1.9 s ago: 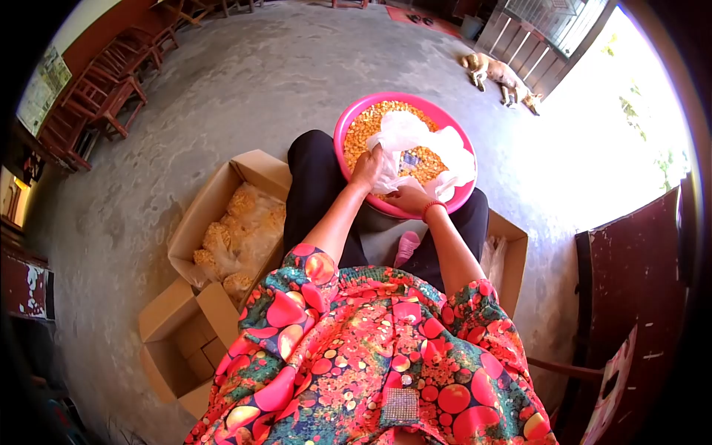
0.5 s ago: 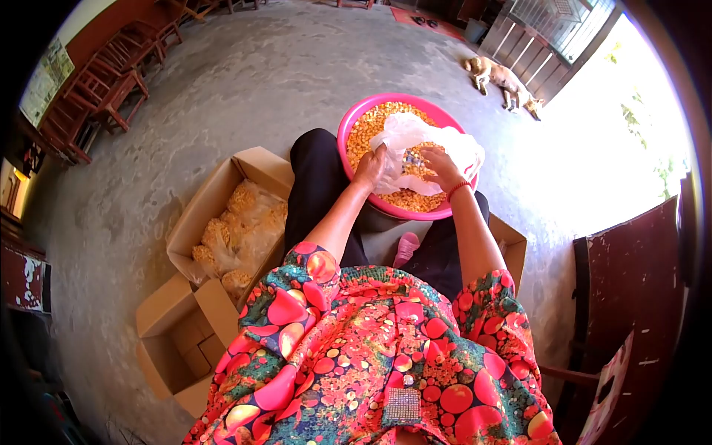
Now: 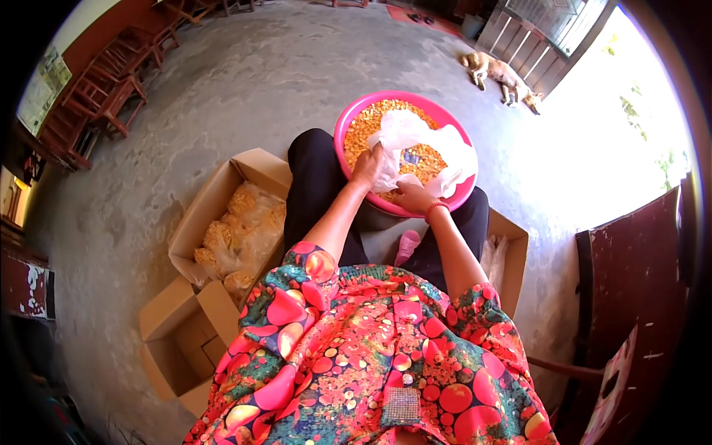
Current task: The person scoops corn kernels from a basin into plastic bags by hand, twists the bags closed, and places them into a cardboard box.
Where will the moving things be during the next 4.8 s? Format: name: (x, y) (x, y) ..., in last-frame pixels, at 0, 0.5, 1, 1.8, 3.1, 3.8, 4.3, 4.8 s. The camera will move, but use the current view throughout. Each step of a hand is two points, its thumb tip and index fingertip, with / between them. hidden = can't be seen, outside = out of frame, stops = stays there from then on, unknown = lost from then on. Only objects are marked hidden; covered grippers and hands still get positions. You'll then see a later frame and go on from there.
right hand: (391, 196)/(393, 190) (391, 193)/(393, 193) (414, 173)/(404, 175) (401, 178)/(395, 186) (418, 165)/(414, 172) (427, 151)/(422, 148) (400, 184)/(393, 193) (384, 197)/(387, 190)

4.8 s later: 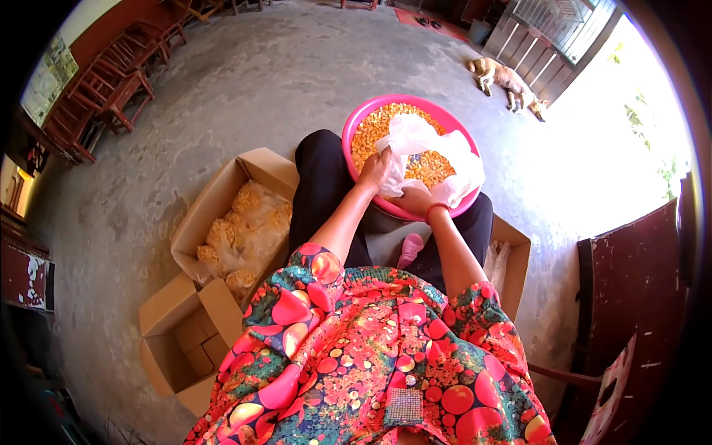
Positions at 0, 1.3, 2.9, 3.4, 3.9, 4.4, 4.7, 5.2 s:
right hand: (390, 200)/(393, 193) (426, 156)/(416, 161) (432, 160)/(428, 158) (403, 202)/(402, 201) (389, 200)/(395, 196) (413, 183)/(405, 187) (431, 159)/(426, 157) (409, 198)/(406, 198)

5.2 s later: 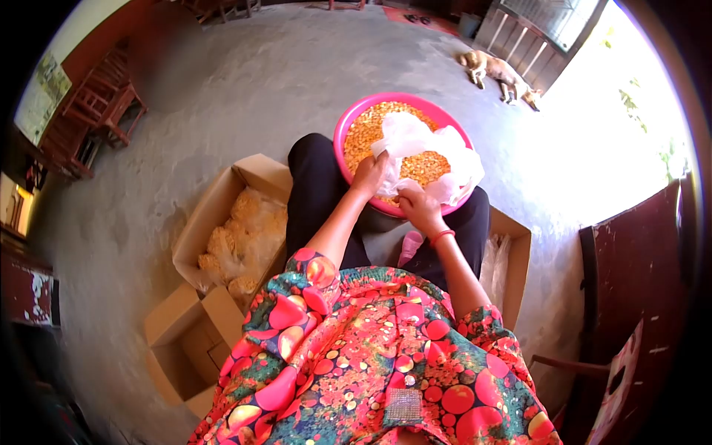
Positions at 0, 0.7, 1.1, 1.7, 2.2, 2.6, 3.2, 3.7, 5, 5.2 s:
left hand: (385, 150)/(387, 167) (396, 161)/(384, 175) (400, 172)/(390, 178) (399, 183)/(395, 178) (313, 162)/(320, 167) (344, 210)/(352, 204) (357, 223)/(369, 210) unknown

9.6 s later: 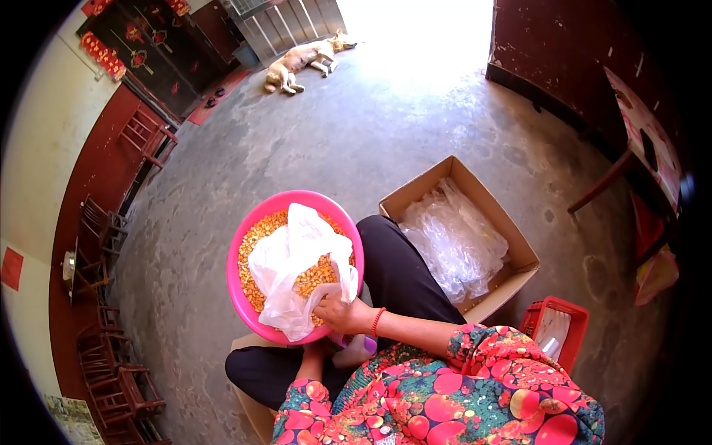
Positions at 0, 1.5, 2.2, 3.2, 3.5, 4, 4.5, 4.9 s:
white plastic bag: (301, 266) (301, 267) (301, 266) (298, 275) stops

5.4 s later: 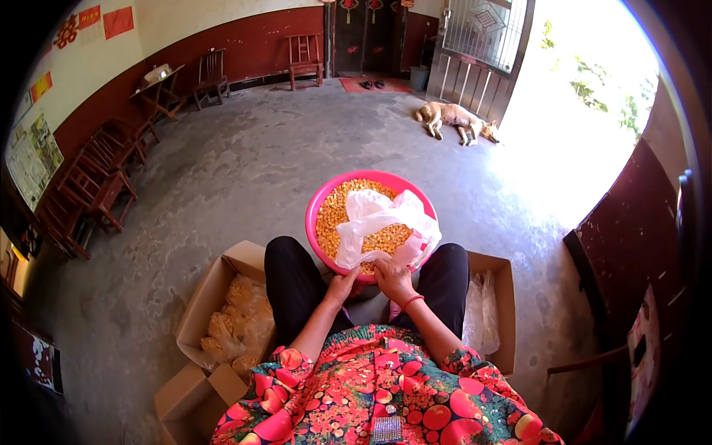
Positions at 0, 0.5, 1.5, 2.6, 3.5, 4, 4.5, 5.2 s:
left hand: (357, 266)/(362, 279) (358, 266)/(362, 280) (357, 265)/(363, 281) (342, 260)/(357, 278) (351, 262)/(359, 280) (331, 258)/(352, 275) (334, 259)/(336, 265) (349, 257)/(345, 253)

